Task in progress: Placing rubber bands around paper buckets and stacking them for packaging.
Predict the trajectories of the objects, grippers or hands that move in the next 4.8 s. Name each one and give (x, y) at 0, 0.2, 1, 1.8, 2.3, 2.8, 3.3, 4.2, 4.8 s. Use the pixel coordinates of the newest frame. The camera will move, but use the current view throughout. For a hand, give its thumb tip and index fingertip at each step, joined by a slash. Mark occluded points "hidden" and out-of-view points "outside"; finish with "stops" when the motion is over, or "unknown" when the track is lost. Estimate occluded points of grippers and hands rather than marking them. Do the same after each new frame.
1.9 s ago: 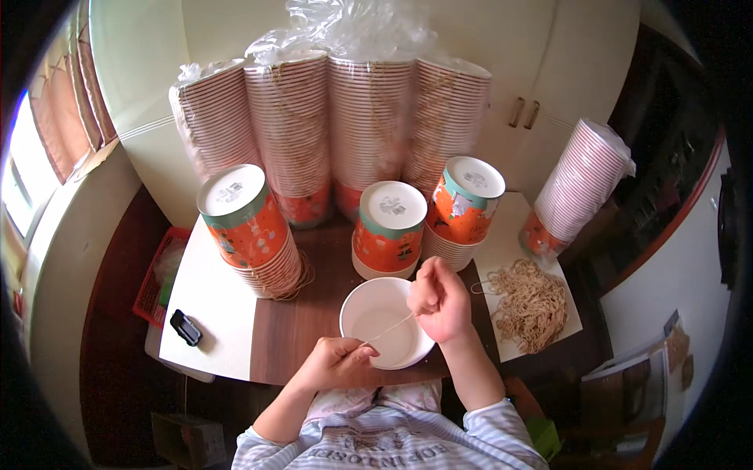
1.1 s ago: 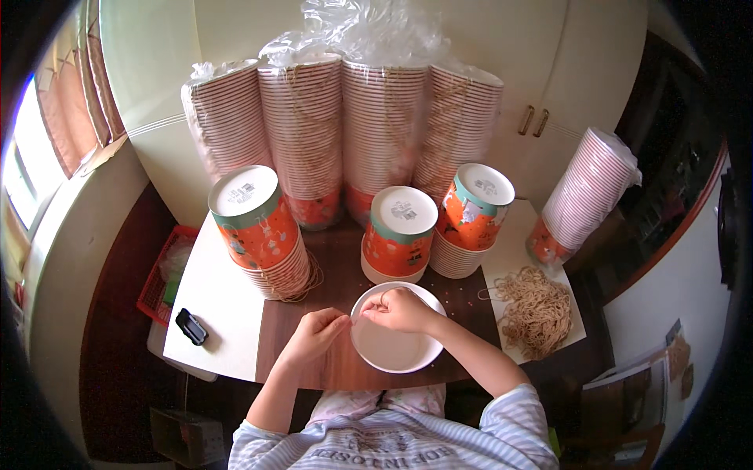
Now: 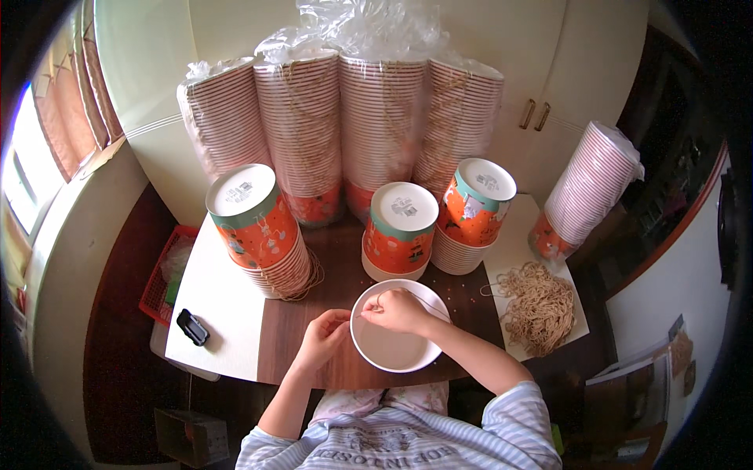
orange and teal paper bucket: (399, 328) (399, 327) (399, 326) (406, 329) (426, 318) stops
piece of tan twine: (379, 302) (378, 302) (378, 296) (395, 296) (416, 293) (404, 305) (403, 313) (387, 317) (386, 318)
left hand: (348, 323)/(352, 316) (347, 323)/(350, 315) (323, 320)/(326, 321) (367, 312)/(369, 311) (382, 316)/(383, 316) (372, 316)/(369, 317) (372, 325)/(370, 313) (371, 328)/(374, 318) (376, 324)/(376, 315)
right hand: (365, 313)/(366, 312) (364, 314)/(365, 313) (376, 318)/(364, 296) (380, 314)/(368, 297) (393, 316)/(389, 311) (388, 346)/(391, 346) (383, 326)/(383, 313) (387, 320)/(389, 312) (386, 320)/(388, 312)

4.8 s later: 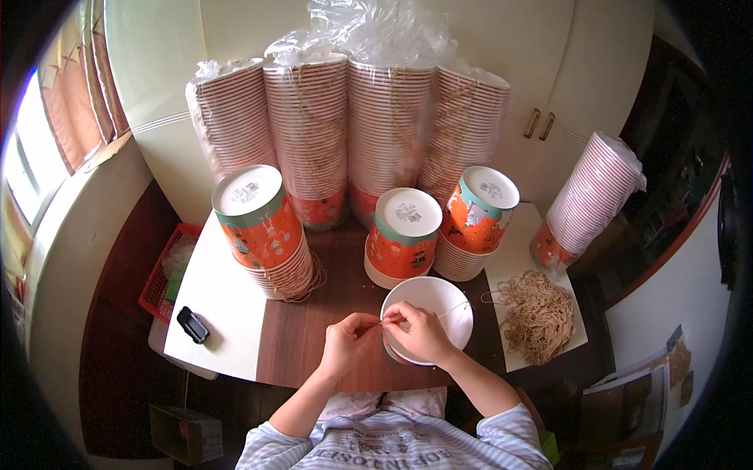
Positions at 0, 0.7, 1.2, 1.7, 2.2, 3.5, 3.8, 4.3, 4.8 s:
orange and teal paper bucket: (427, 321) (427, 320) (426, 320) (427, 321) (424, 321) (420, 317) (420, 318) (415, 315) (410, 305)
piece of tan twine: (387, 322) (386, 325) (384, 325) (388, 324) (384, 324) (380, 347) (380, 348) (384, 353) (415, 347)
left hand: (377, 327)/(377, 319) (374, 326)/(380, 327) (374, 328)/(380, 323) (381, 327)/(379, 325) (369, 315)/(369, 318) (370, 353)/(375, 356) (373, 355)/(378, 355) (369, 340)/(375, 344) (377, 338)/(383, 341)
right hand: (387, 324)/(390, 316) (387, 330)/(388, 323) (387, 327)/(387, 325) (392, 321)/(391, 320) (394, 324)/(396, 324) (387, 360)/(389, 355) (387, 368)/(385, 364) (394, 376)/(393, 378) (433, 354)/(431, 355)

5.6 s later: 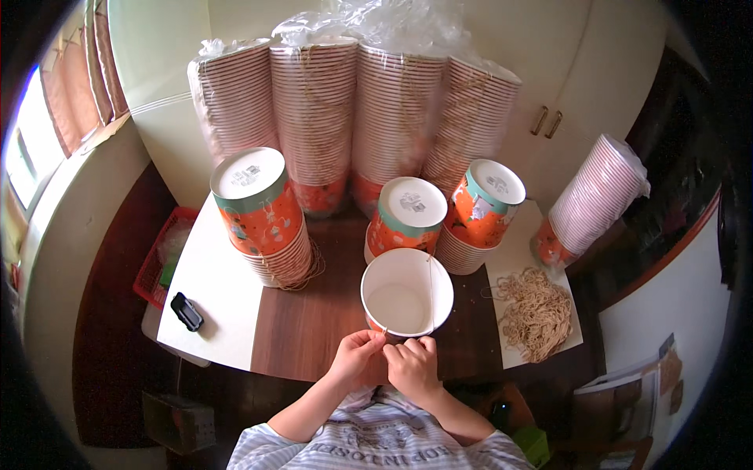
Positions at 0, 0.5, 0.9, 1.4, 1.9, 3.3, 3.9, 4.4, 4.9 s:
orange and teal paper bucket: (407, 294) (415, 294) (416, 293) (423, 292) (425, 294) (247, 175) (258, 193) (265, 199) (266, 199)
piece of tan twine: (412, 336) (417, 336) (418, 336) (423, 334) (423, 332) (265, 228) (275, 246) (282, 256) (284, 257)
left hand: (379, 334)/(383, 339) (380, 324)/(384, 328) (386, 323)/(388, 327) (392, 322)/(389, 322) (376, 317)/(374, 319) (213, 182)/(221, 193) (228, 206)/(230, 213) (232, 210)/(236, 216) (234, 213)/(236, 218)
right hand: (391, 354)/(392, 356) (394, 352)/(396, 356) (392, 354)/(395, 359) (390, 351)/(394, 356) (418, 338)/(424, 327) (299, 171)/(300, 184) (304, 193)/(302, 199) (310, 202)/(313, 208) (309, 205)/(313, 206)

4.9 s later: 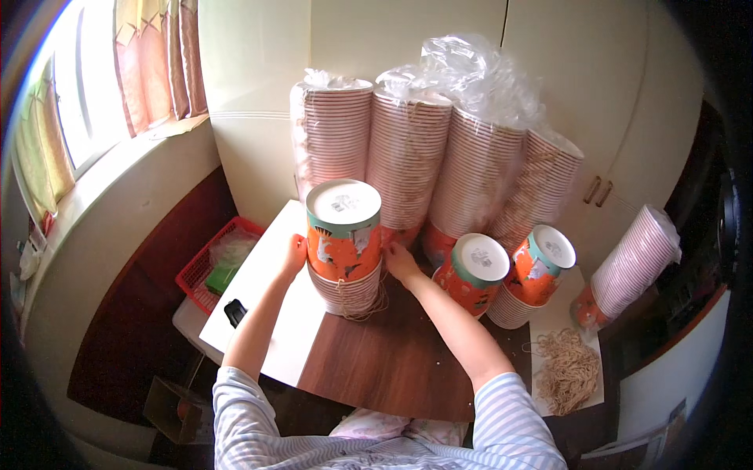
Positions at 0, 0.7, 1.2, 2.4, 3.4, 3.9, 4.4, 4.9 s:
orange and teal paper bucket: (474, 273) (469, 277) (470, 277) (487, 243) (449, 381) (430, 386) (428, 394) (434, 395)
left hand: (306, 237)/(307, 243) (325, 309)/(325, 309) (437, 335)/(444, 313) (435, 334)/(437, 315) (432, 329)/(439, 322) (438, 344)/(420, 343) (441, 354)/(419, 353) (443, 356)/(428, 353)
right hand: (383, 245)/(385, 246) (466, 275)/(475, 263) (470, 276)/(475, 276) (505, 230)/(512, 235) (493, 370)/(482, 372) (475, 382)/(465, 391) (455, 384)/(453, 367) (459, 355)/(442, 349)

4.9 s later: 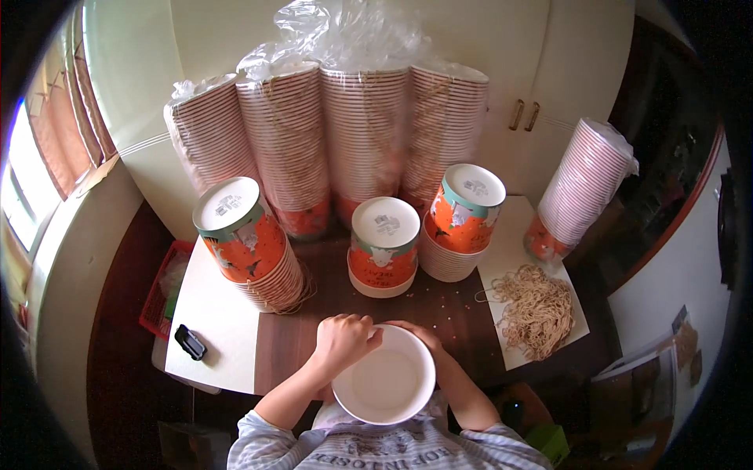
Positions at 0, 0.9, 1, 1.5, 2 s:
orange and teal paper bucket: (384, 374) (399, 359) (404, 358) stops
piece of tan twine: hidden (481, 297) (479, 295) (441, 265) (420, 289)
left hand: (379, 332)/(363, 332) (363, 332)/(357, 322) (362, 336)/(359, 316) (393, 319)/(391, 296) (411, 310)/(415, 303)
right hand: (400, 326)/(382, 323) (483, 302)/(486, 296) (483, 301)/(486, 296) (466, 259)/(463, 258) (432, 280)/(429, 277)

